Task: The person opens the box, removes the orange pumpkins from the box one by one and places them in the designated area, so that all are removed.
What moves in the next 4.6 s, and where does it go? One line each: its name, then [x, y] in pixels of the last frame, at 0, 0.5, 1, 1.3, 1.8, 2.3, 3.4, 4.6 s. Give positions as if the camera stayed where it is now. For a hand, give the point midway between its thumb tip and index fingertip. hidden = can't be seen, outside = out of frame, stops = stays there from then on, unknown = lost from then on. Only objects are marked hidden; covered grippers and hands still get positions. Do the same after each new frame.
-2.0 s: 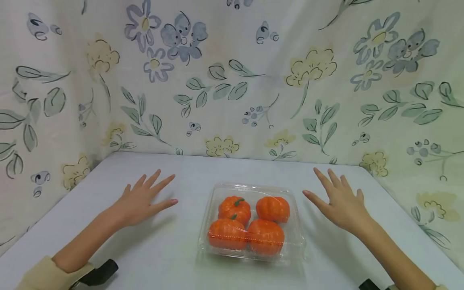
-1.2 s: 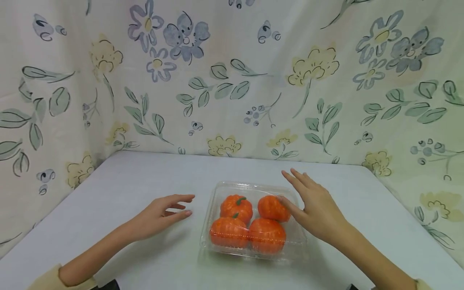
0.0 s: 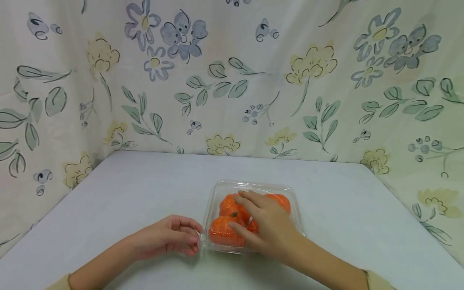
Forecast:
left hand: [198, 239] [200, 243] [199, 243] [200, 244] [199, 243] [199, 244] [201, 231] [205, 221]
right hand: [230, 211] [218, 225] [214, 230] [214, 231] [214, 230] [214, 229] [221, 225] [252, 232]

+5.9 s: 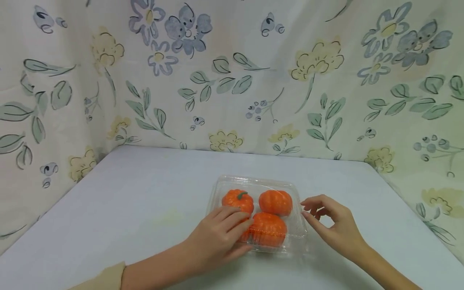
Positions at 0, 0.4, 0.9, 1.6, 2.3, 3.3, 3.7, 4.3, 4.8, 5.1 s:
left hand: [253, 237] [266, 237] [281, 237] [296, 240] [299, 244] [296, 243] [295, 244] [294, 243] [303, 237] [302, 235]
right hand: [304, 212] [309, 213] [309, 221] [307, 233] [307, 240] [309, 242] [310, 242] [310, 241] [308, 239] [307, 233]

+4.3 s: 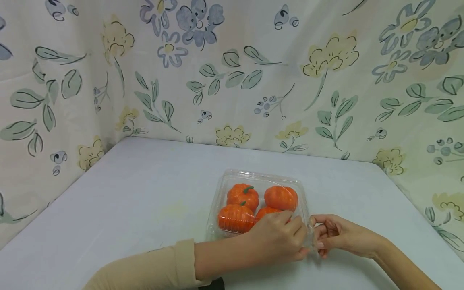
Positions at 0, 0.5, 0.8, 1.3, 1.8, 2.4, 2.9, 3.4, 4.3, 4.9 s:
left hand: [301, 242] [309, 236] [309, 234] [300, 233] [289, 228] [271, 225] [252, 221] [242, 217] [228, 209] [224, 193]
right hand: [316, 241] [314, 238] [314, 232] [312, 225] [309, 213] [310, 214] [310, 215] [310, 213] [311, 209] [312, 201]

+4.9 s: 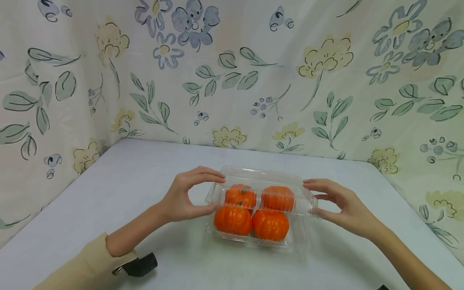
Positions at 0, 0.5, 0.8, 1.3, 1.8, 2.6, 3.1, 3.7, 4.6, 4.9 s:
clear plastic clamshell box: [260, 205] [260, 205] [261, 204] [260, 199] [260, 196] [260, 191] [259, 188] [258, 187] [257, 188] [257, 191]
left hand: [221, 194] [223, 183] [225, 178] [225, 164] [225, 155] [224, 151] [223, 151] [223, 151] [221, 156] [222, 157]
right hand: [309, 200] [310, 192] [308, 187] [306, 178] [305, 172] [303, 162] [302, 160] [297, 158] [293, 160] [293, 162]

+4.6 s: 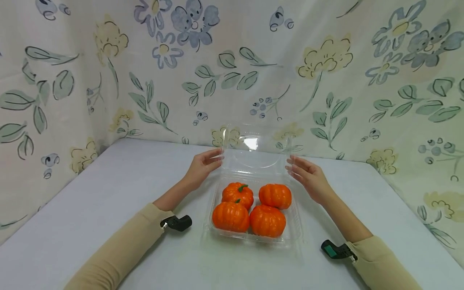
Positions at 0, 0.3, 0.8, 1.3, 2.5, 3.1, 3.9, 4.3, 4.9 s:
left hand: [221, 157] [221, 158] [220, 160] [220, 161] [220, 163] [216, 169] [211, 184] stops
right hand: [292, 161] [292, 163] [291, 164] [290, 168] [292, 170] [293, 171] [290, 174] [285, 178] [279, 186]

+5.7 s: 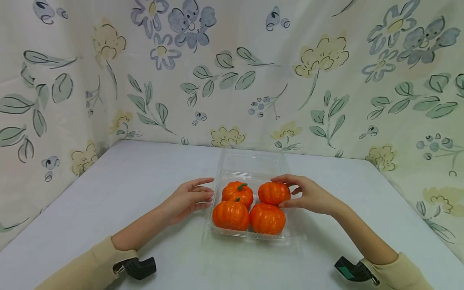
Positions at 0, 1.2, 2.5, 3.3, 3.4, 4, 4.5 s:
small orange pumpkin: [274, 193] [276, 190] [279, 187] [285, 184] [286, 184] [291, 181] [294, 180]
right hand: [275, 194] [278, 191] [283, 185] [287, 179] [288, 179] [294, 178] [298, 177]

